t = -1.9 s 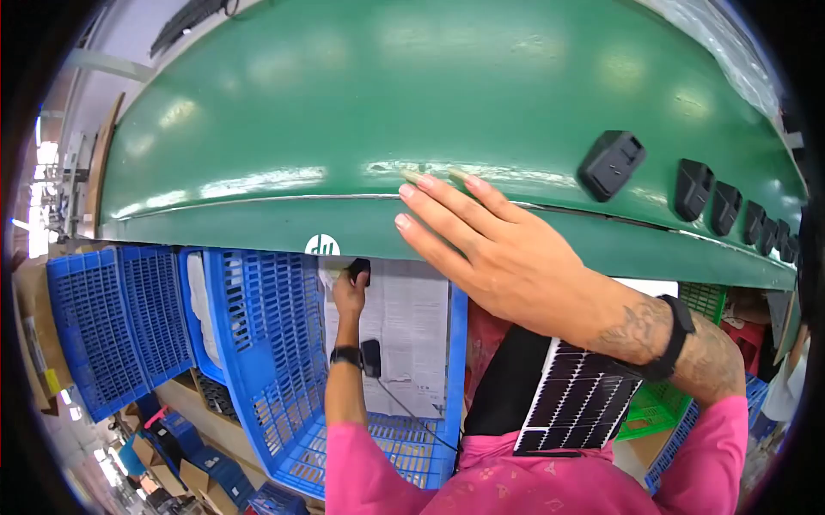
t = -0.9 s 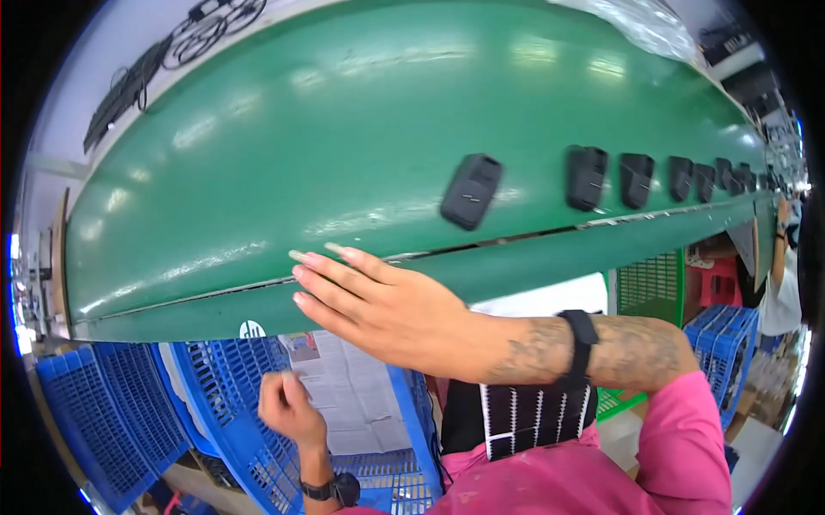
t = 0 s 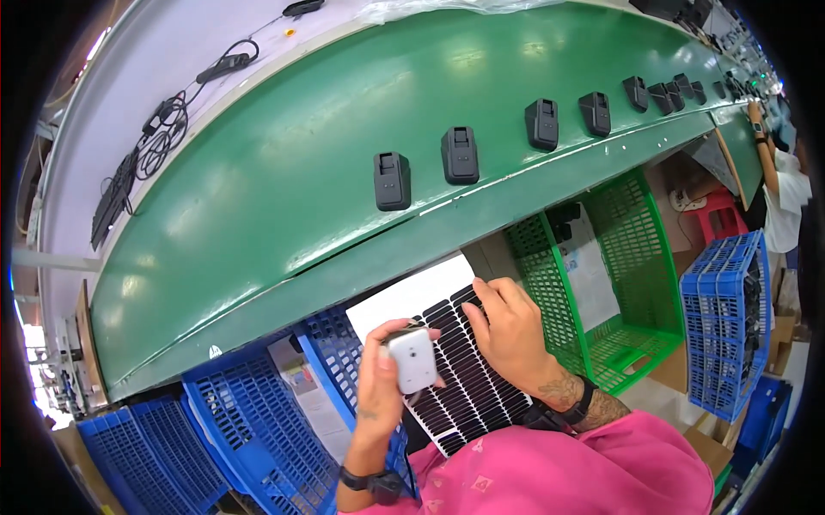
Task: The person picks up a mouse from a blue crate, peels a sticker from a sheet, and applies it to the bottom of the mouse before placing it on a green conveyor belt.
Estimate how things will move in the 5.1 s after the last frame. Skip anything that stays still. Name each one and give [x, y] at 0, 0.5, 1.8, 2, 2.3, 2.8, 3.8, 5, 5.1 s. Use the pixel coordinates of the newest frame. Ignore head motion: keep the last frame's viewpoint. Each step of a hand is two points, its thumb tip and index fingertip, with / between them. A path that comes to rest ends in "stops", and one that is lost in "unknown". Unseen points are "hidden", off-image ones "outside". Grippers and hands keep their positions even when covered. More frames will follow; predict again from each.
black mouse with grey base: [411, 359] [420, 363] [470, 387] [471, 387] [470, 387] [466, 387] [458, 406] [431, 399] [433, 399]
black oblong sticker: hidden [466, 311] [459, 391] [460, 391] [459, 391] [459, 388] [433, 431] hidden hidden
left hand: [380, 350]/[401, 321] [437, 365]/[414, 331] [475, 398]/[457, 359] [477, 399]/[458, 358] [477, 398]/[458, 358] [476, 397]/[455, 358] [462, 427]/[440, 373] [435, 410]/[414, 372] [437, 412]/[417, 373]
right hand: [475, 308]/[482, 282] [485, 314]/[490, 311] [485, 384]/[488, 375] [487, 384]/[489, 375] [486, 384]/[489, 376] [480, 378]/[483, 371] [469, 402]/[467, 384] [443, 398]/[446, 387] [442, 400]/[444, 390]

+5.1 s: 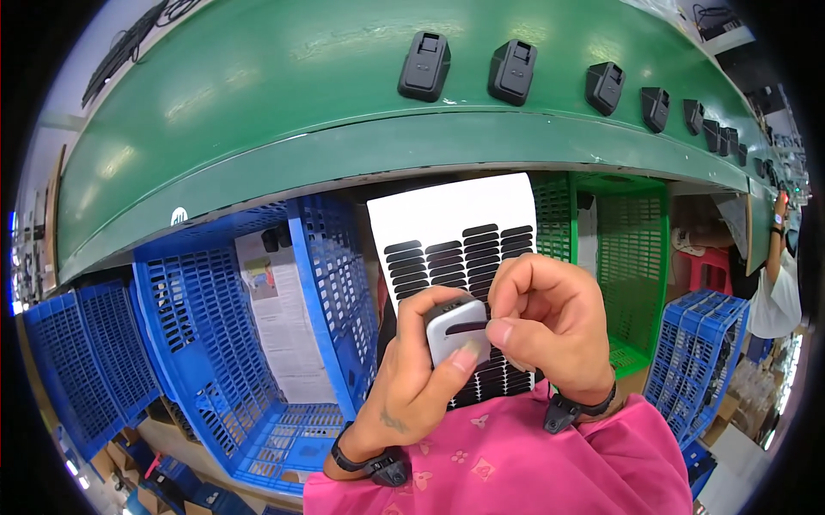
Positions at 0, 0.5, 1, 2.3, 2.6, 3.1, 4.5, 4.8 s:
black mouse with grey base: [456, 331] [471, 336] [467, 333] [443, 327] [445, 325] [444, 323] [256, 270] hidden
black oblong sticker: [465, 327] [474, 335] [470, 329] [439, 303] [440, 302] [441, 302] hidden hidden
left hand: [472, 347]/[451, 291] [488, 354]/[467, 298] [487, 349]/[464, 296] [427, 318]/[447, 282] [421, 319]/[442, 283] [424, 322]/[440, 286] [264, 265]/[254, 267] [280, 269]/[276, 265]
right hand: [494, 331]/[502, 317] [505, 333]/[511, 321] [501, 329]/[508, 319] [513, 288]/[506, 275] [470, 317]/[467, 288] [466, 304]/[464, 289] [258, 206]/[210, 174] [258, 201]/[221, 186]

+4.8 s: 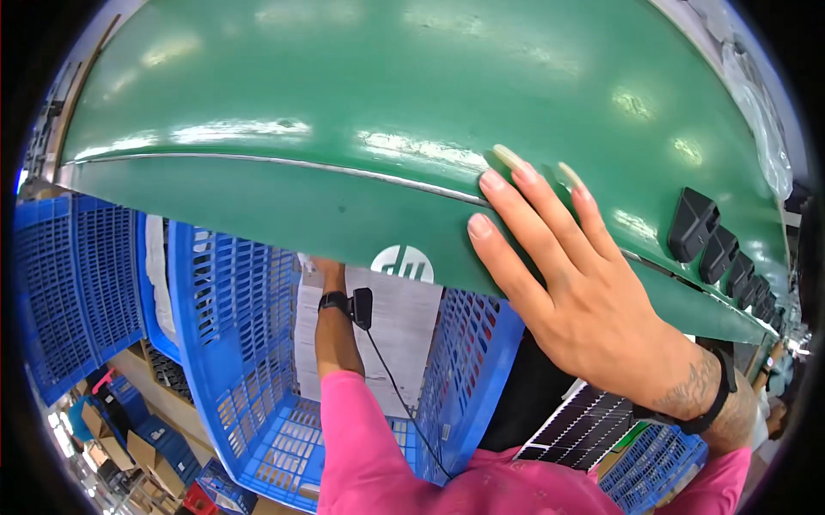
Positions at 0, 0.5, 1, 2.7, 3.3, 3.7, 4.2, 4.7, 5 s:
black mouse with grey base: [692, 225] [692, 225] [692, 225] [633, 436] [631, 439] [630, 437] [616, 429] [576, 423] [575, 417]
black oblong sticker: hidden hidden hidden [661, 447] [656, 447] [655, 446] [633, 427] [601, 442] [580, 450]
left hand: [331, 244]/[326, 237] [332, 241]/[328, 233] [668, 265]/[649, 203] [653, 453]/[660, 418] [650, 453]/[661, 421] [647, 451]/[660, 421] [645, 445]/[643, 400] [595, 456]/[593, 400] [569, 451]/[582, 390]
right hand: [541, 286]/[492, 230] [540, 285]/[491, 222] [548, 392]/[563, 345] [674, 445]/[675, 437] [668, 444]/[669, 438] [666, 443]/[668, 441] [630, 449]/[637, 436] [631, 411]/[641, 396] [612, 380]/[627, 368]

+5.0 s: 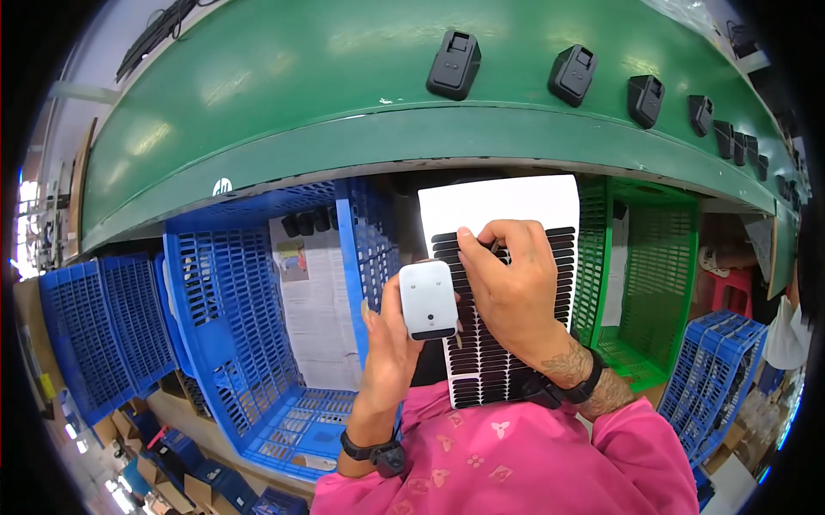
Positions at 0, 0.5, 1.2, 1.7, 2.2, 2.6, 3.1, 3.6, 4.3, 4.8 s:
black mouse with grey base: [428, 300] [449, 310] [499, 326] [503, 327] [503, 325] [502, 324] [503, 320] [501, 319] [459, 330] [165, 346]
black oblong sticker: [433, 333] [471, 342] hidden hidden hidden hidden hidden hidden hidden hidden
black oblong sticker: hidden [492, 285] [503, 327] [507, 324] [506, 320] [505, 316] [505, 310] [500, 301] [451, 307] hidden
left hand: [362, 308]/[426, 269] [459, 325]/[444, 279] [511, 359]/[489, 283] [519, 354]/[497, 286] [521, 353]/[499, 286] [522, 350]/[498, 284] [519, 343]/[496, 279] [506, 334]/[490, 274] [482, 359]/[432, 268] [174, 331]/[160, 275]
right hand: [474, 256]/[471, 232] [513, 285]/[517, 279] [534, 325]/[537, 318] [537, 324]/[541, 314] [537, 320]/[541, 310] [532, 315]/[538, 306] [529, 303]/[536, 295] [544, 299]/[536, 282] [477, 286]/[470, 294] [353, 399]/[327, 376]

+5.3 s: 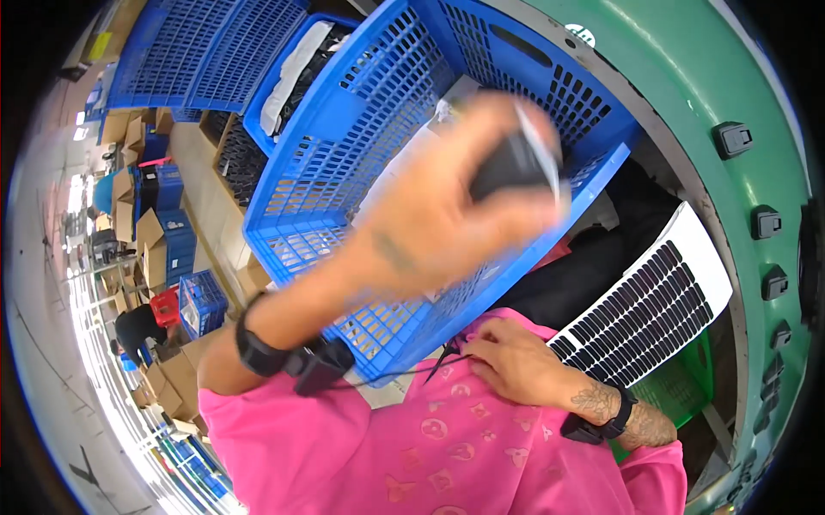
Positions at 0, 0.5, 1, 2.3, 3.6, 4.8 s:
black mouse with grey base: [518, 157] [426, 359] hidden hidden hidden [467, 86]
black mouse with grey base: [732, 139] [732, 139] [732, 139] [732, 139] [713, 96] [531, 177]
left hand: [552, 212]/[547, 156] [441, 377]/[429, 360] [411, 401]/[412, 387] [464, 129]/[459, 128] [715, 113]/[714, 71] [541, 185]/[537, 183]
right hand: [482, 369]/[476, 350] [496, 425]/[470, 389] [588, 355]/[587, 311] [623, 126]/[608, 92] [679, 320]/[698, 301] [694, 329]/[700, 330]

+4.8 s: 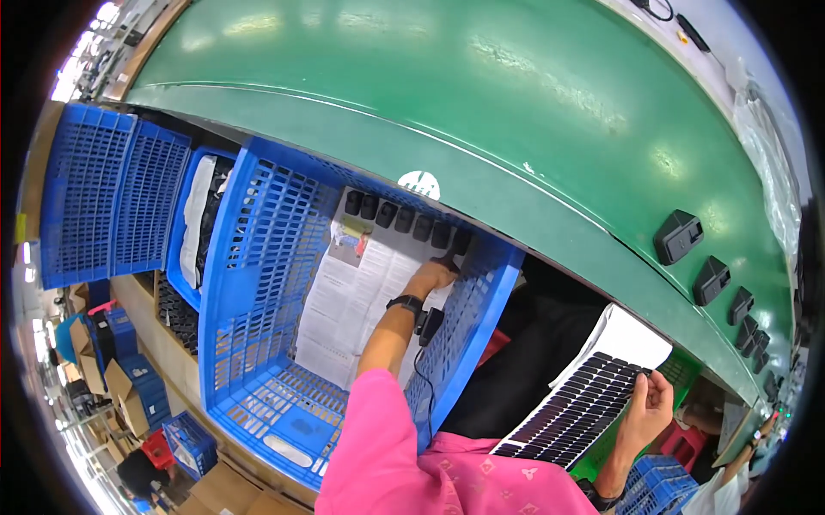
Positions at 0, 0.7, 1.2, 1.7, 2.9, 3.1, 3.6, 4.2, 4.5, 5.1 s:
black mouse with grey base: [446, 267] [420, 235] [384, 228] [366, 224] [597, 443] [597, 441] [594, 437] [592, 433] stops
white sheet of black stickers: [586, 397] [588, 400] [587, 397] [597, 382] stops
black oblong sticker: hidden [648, 377] [647, 379] [643, 389] [618, 454] [617, 450] [611, 442] [612, 442] [612, 442] [608, 436]
left hand: [458, 273]/[454, 270] [431, 242]/[400, 225] [393, 236]/[367, 220] [374, 222]/[369, 217] [610, 460]/[616, 419] [609, 458]/[615, 418] [607, 454]/[615, 414] [604, 447]/[610, 408] stops
right hand: [645, 378]/[653, 374] [648, 382]/[654, 381] [649, 382]/[653, 382] [649, 399]/[645, 402] [632, 459]/[636, 456] [630, 457]/[634, 454] [624, 446]/[628, 446] [624, 450]/[629, 447] [623, 451]/[627, 446] [620, 440]/[626, 439]

